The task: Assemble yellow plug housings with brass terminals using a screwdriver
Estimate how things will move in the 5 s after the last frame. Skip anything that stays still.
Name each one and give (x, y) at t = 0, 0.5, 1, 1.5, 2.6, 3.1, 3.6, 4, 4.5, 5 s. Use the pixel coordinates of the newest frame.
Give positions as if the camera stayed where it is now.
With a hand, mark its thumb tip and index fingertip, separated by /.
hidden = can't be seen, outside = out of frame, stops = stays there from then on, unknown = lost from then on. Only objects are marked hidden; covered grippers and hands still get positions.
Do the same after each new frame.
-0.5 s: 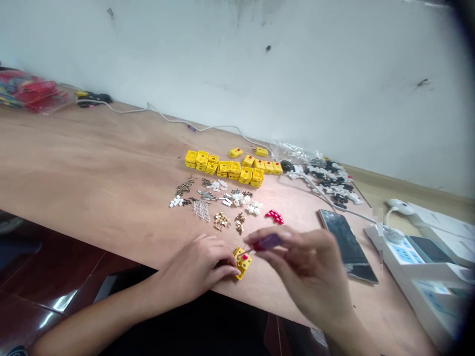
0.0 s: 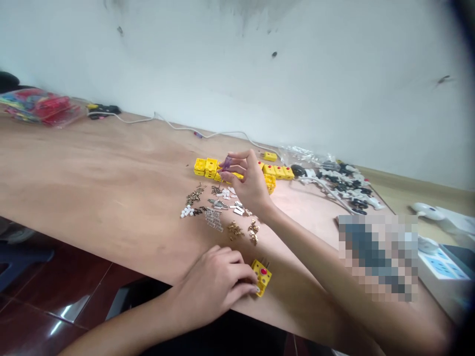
purple-handled screwdriver: (226, 165) (226, 165) (275, 194) (293, 246) (307, 281) (298, 279) (297, 290) (295, 294) (297, 301) (296, 297)
left hand: (258, 290)/(256, 287) (259, 292)/(255, 288) (242, 251)/(229, 231) (242, 256)/(247, 263) (255, 289)/(260, 292) stops
right hand: (223, 173)/(229, 159) (220, 173)/(227, 160) (265, 206)/(289, 190) (287, 253)/(331, 242) (302, 291)/(340, 281) (294, 290)/(323, 275) (287, 299)/(319, 291) (291, 305)/(318, 299) (288, 306)/(317, 309) (283, 305)/(319, 308)

